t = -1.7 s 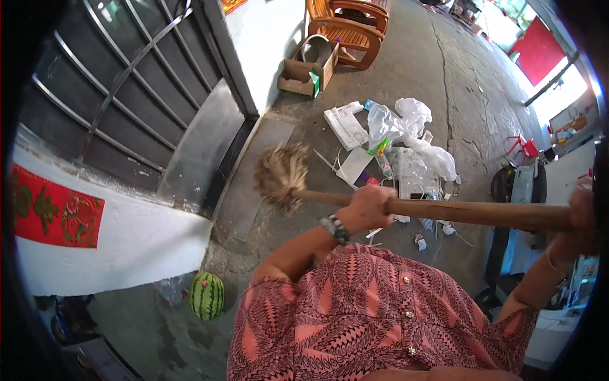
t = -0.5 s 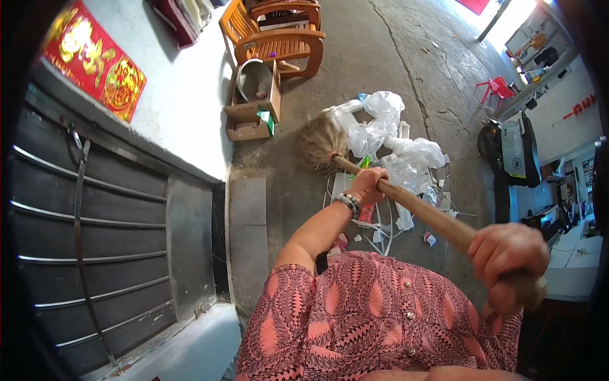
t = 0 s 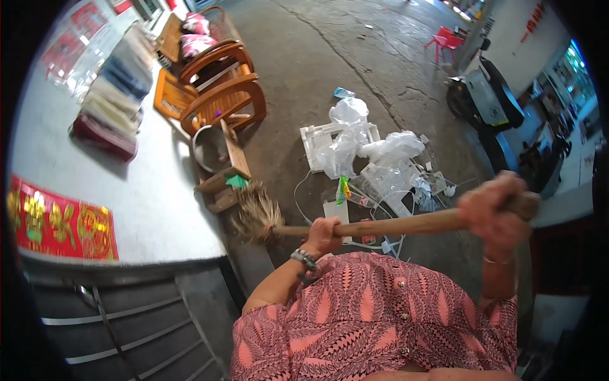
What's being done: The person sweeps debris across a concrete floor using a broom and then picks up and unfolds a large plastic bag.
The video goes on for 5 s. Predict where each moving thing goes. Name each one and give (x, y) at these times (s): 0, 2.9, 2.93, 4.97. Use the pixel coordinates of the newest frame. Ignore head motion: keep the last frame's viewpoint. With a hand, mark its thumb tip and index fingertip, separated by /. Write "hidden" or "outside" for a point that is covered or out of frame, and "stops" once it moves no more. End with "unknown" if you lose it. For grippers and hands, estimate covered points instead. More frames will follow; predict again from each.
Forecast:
straw broom with wooden handle: (333, 230) (344, 213) (344, 213) (388, 317)
left hand: (344, 231)/(343, 226) (332, 243)/(333, 239) (333, 250)/(335, 246) (378, 343)/(380, 344)
right hand: (500, 223)/(494, 199) (340, 373)/(341, 368) outside/(344, 377) unknown

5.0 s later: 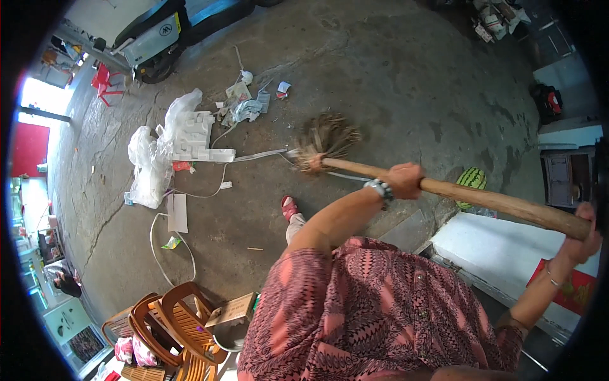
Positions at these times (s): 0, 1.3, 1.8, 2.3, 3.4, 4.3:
straw broom with wooden handle: (385, 175) (272, 177) (368, 108) (316, 69) (237, 23) (211, 72)
left hand: (417, 187)/(419, 184) (328, 175)/(332, 172) (432, 132)/(434, 132) (352, 92)/(354, 90) (286, 37)/(287, 35) (247, 59)/(249, 59)

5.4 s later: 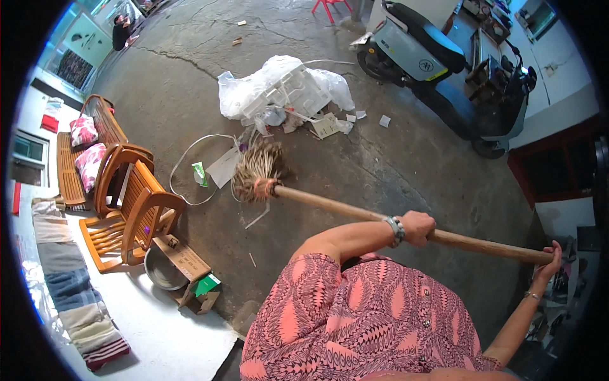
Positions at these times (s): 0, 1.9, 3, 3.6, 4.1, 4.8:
straw broom with wooden handle: (366, 215) (148, 192) (162, 338) (242, 317) stops
left hand: (424, 238)/(425, 235) (179, 187)/(173, 177) (151, 335)/(152, 338) (184, 242)/(186, 241) (181, 183)/(184, 184) (194, 114)/(197, 115)

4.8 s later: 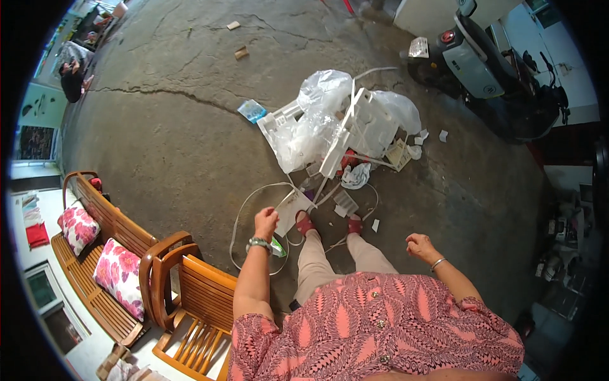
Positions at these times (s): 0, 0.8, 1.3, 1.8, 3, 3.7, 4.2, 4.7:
large translucent plastic bag: (311, 119) (317, 122) (328, 157) (361, 162) (366, 136) (350, 194) (336, 210) (339, 219)
left hand: (277, 212)/(275, 207) (285, 155)/(274, 150) (354, 243)/(354, 249) (329, 220)/(337, 213) (170, 127)/(172, 118) (273, 205)/(267, 184) (247, 217)/(263, 186) (235, 293)/(239, 242)
right hand: (412, 242)/(408, 241) (405, 277)/(402, 277) (383, 236)/(381, 235) (420, 185)/(402, 176) (490, 160)/(485, 154) (457, 190)/(451, 192) (467, 173)/(490, 146) (481, 135)/(479, 131)

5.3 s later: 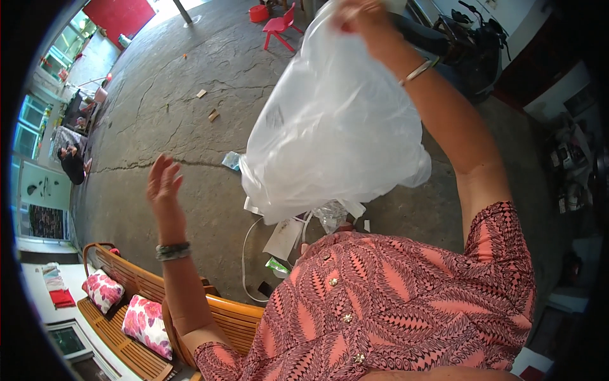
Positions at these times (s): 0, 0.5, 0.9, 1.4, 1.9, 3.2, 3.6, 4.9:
large translucent plastic bag: (333, 129) (342, 182) (320, 214) (288, 229) (270, 130) (230, 130) (270, 111) (304, 117)
left hand: (171, 176)/(164, 161) (297, 235)/(306, 227) (237, 269)/(246, 264) (163, 284)/(163, 275) (105, 238)/(109, 230) (83, 90)/(68, 96) (97, 27)/(109, 14) (188, 116)/(191, 113)
right hand: (322, 22)/(318, 25) (353, 150)/(333, 138) (390, 230)/(387, 217) (388, 245)/(389, 244) (409, 38)/(403, 41) (355, 9)/outside (172, 175)/(176, 95) outside

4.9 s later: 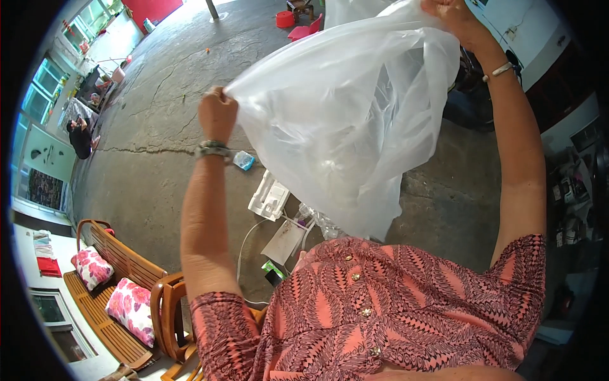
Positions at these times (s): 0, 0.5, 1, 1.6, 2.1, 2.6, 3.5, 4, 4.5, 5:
large translucent plastic bag: (343, 119) (362, 131) (393, 140) (375, 124) (354, 131) (362, 145) (416, 149) (421, 144) stops
smaller white plastic bag: hidden hidden hidden hidden hidden hidden (276, 151) (256, 174) (207, 150) (251, 171)
left hand: (225, 96)/(227, 94) (233, 100)/(225, 89) (311, 120)/(308, 110) (254, 60)/(256, 56) (431, 147)/(415, 111) (284, 153)/(260, 134) (214, 144)/(224, 149) (209, 161)/(216, 161) (151, 147)/(146, 134) (275, 183)/(265, 181)
right hand: (422, 5)/(422, 10) (407, 19)/(408, 21) outside/(390, 1) (457, 38)/(461, 39) (365, 119)/(362, 111) (393, 133)/(396, 109) (460, 125)/(467, 104) (468, 103)/(465, 87) (468, 101)/(453, 85) (468, 94)/(441, 77)

